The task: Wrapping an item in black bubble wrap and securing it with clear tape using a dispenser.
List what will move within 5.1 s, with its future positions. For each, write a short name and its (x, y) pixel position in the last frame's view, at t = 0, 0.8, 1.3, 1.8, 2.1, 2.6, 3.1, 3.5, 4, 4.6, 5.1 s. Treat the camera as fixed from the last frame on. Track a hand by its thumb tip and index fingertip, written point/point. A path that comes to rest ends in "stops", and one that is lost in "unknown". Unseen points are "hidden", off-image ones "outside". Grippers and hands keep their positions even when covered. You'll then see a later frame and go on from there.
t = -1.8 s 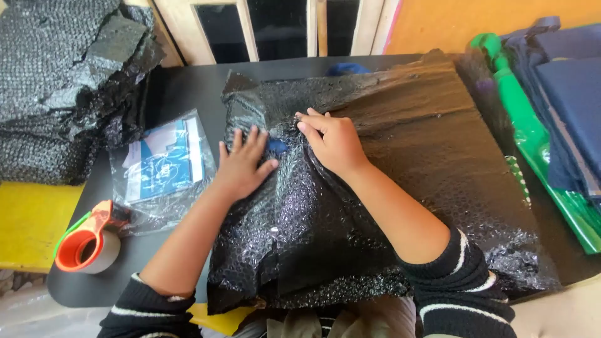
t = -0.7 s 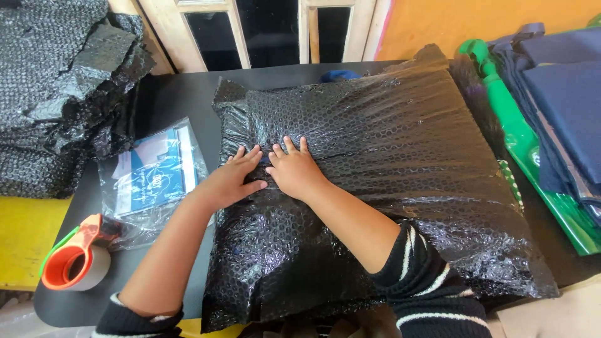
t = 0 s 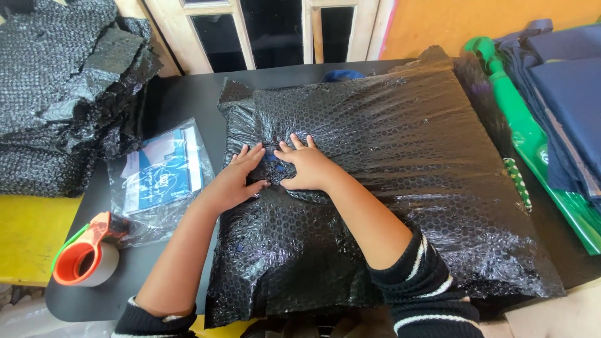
left hand: (266, 184)/(265, 148) (262, 160)/(268, 151) (263, 162)/(265, 160) (262, 156)/(263, 154) (260, 161)/(264, 158) (261, 162)/(263, 158) (264, 159)/(268, 144) (282, 177)/(273, 145) (281, 182)/(274, 148) (259, 169)/(260, 143) (262, 252)/(252, 211)
right hand: (283, 184)/(275, 153) (284, 168)/(278, 152) (285, 160)/(281, 147) (281, 164)/(280, 157) (282, 160)/(281, 158) (280, 165)/(281, 161) (281, 160)/(277, 134) (279, 169)/(274, 140) (323, 141)/(317, 123) (377, 274)/(391, 231) (373, 255)/(382, 208)

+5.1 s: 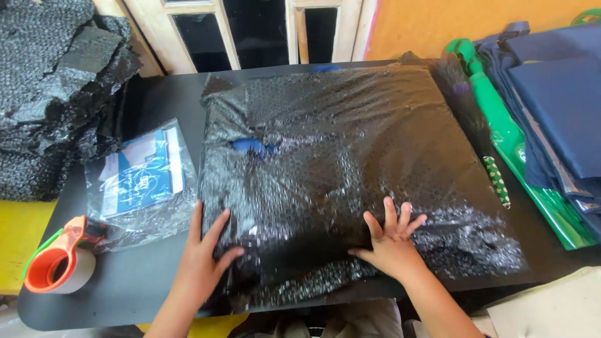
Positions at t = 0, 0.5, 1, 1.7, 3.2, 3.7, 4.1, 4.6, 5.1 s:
black bubble-wrapped package: (343, 174) (323, 132) stops
orange tape dispenser with roll: (62, 261) (62, 261) (62, 265) (311, 255) (310, 258) (310, 255) (309, 254) (312, 259) (321, 271)
left hand: (240, 252)/(229, 211) (203, 193)/(165, 155) (83, 271)/(32, 275) (310, 276)/(295, 231) (319, 300)/(288, 235) (319, 286)/(302, 280) (319, 284)/(308, 273) (319, 287)/(314, 276) (327, 302)/(305, 295)
right hand: (354, 253)/(363, 206) (330, 197)/(340, 156) (370, 172)/(376, 157) (367, 213)/(356, 195) (337, 242)/(340, 243) (334, 248)/(335, 251) (334, 251)/(337, 253) (330, 266)/(345, 273) (344, 294)/(363, 301)

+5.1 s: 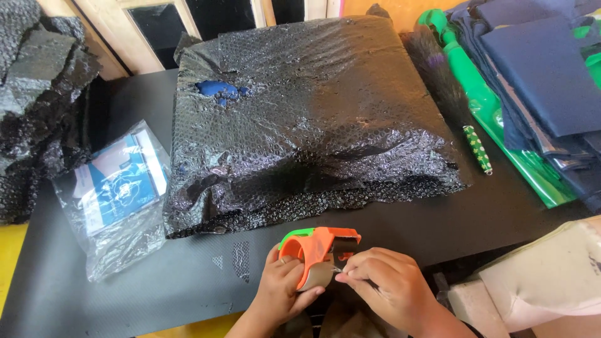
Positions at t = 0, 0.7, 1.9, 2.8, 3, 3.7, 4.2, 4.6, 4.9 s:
black bubble-wrapped package: (304, 117) (304, 117) (304, 117) (304, 117) (304, 117) (304, 117) (302, 119) (326, 156) (321, 160)
orange tape dispenser with roll: (314, 257) (300, 245) (291, 265) (261, 275) (194, 278) (84, 264) (74, 278) stops
strip of clear tape: hidden hidden (335, 232) (326, 256) (329, 252) (435, 175) (497, 70) (511, 124) (466, 122)
left hand: (323, 286)/(300, 283) (307, 279)/(279, 272) (286, 295)/(267, 284) (256, 301)/(256, 277) (188, 265)/(209, 260) (85, 254)/(59, 260) (196, 150)/(170, 133) (214, 230)/(188, 201) (182, 220)/(170, 192)
right hand: (337, 277)/(356, 281) (343, 236)/(365, 241) (340, 213)/(354, 214) (333, 242)/(348, 247) (338, 244)/(351, 245) (435, 178)/(451, 158) (439, 118)/(492, 92) (466, 154)/(530, 123) (447, 174)/(441, 148)

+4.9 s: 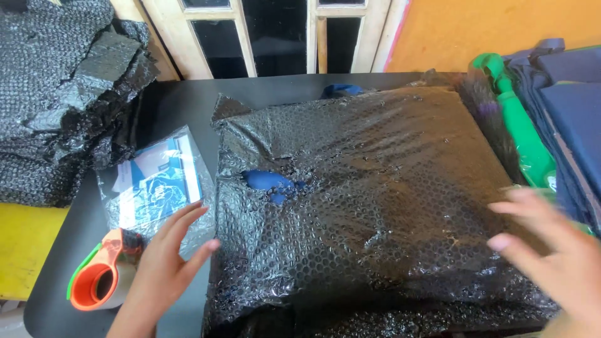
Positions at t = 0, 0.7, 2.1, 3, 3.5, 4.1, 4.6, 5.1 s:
strip of clear tape: (531, 194) (356, 298) (284, 159) (298, 144) (279, 123) (330, 133) (343, 132) (236, 186)
left hand: (218, 243)/(210, 210) (328, 274)/(352, 252) (243, 201)/(231, 174) (273, 185)/(272, 184) (273, 184)/(274, 184) (270, 190)/(272, 180) (274, 196)/(279, 173) (266, 189)/(270, 169)
right hand: (499, 245)/(496, 214) (448, 323)/(371, 336) (306, 151)/(313, 146) (312, 181)/(305, 137) (295, 168)/(296, 114) (332, 172)/(341, 119) (347, 151)/(350, 120) (249, 157)/(250, 152)

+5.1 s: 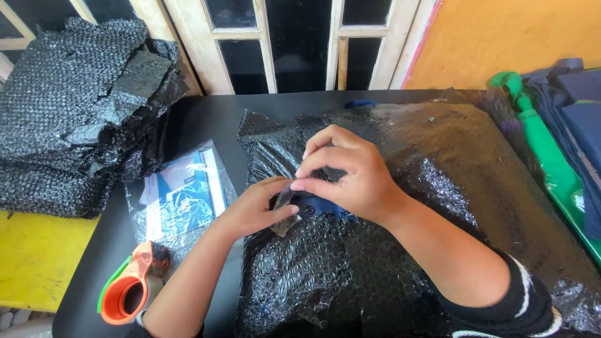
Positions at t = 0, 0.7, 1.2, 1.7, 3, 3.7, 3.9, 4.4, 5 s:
strip of clear tape: (285, 208) (295, 166) (290, 170) (279, 159) (299, 192) (301, 185) (301, 190) (306, 201) (306, 202)
left hand: (299, 209)/(302, 188) (276, 202)/(278, 198) (286, 205)/(288, 192) (281, 189)/(257, 165) (283, 206)/(265, 192) (283, 208)/(271, 185) (282, 208)/(269, 187) (282, 199)/(271, 198) (284, 203)/(277, 201)
right hand: (296, 180)/(299, 176) (304, 214)/(299, 156) (314, 210)/(299, 160) (314, 209)/(299, 162) (317, 187)/(320, 186) (319, 212)/(316, 189) (319, 212)/(316, 190) (321, 213)/(326, 205) (319, 211)/(315, 212)

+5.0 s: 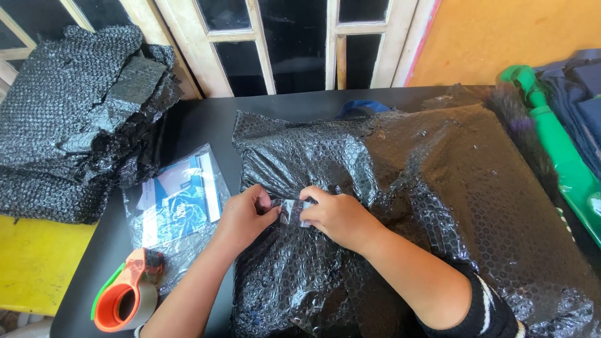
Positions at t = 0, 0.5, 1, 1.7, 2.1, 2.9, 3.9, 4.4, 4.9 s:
black bubble-wrapped package: (397, 228) (397, 229) (399, 227) (402, 228) (401, 237) (398, 248) (390, 236) (384, 237) (384, 237)
orange tape dispenser with roll: (125, 296) (125, 296) (125, 296) (125, 296) (125, 296) (125, 296) (125, 296) (125, 296) (164, 331)
strip of clear tape: (292, 212) (289, 211) (291, 214) (277, 219) stops
left hand: (275, 211)/(267, 209) (271, 204)/(260, 196) (271, 210)/(273, 204) (267, 251)/(262, 206) outside/(252, 270) outside/(259, 269) (273, 324)/(263, 247) (169, 312)/(109, 270) outside/(148, 299)
right hand: (310, 220)/(305, 220) (309, 217)/(313, 223) (321, 231)/(313, 228) (344, 206)/(331, 185) (413, 288)/(403, 233) (324, 274)/(326, 230) (307, 297)/(313, 243) outside/(310, 323) outside/(348, 337)

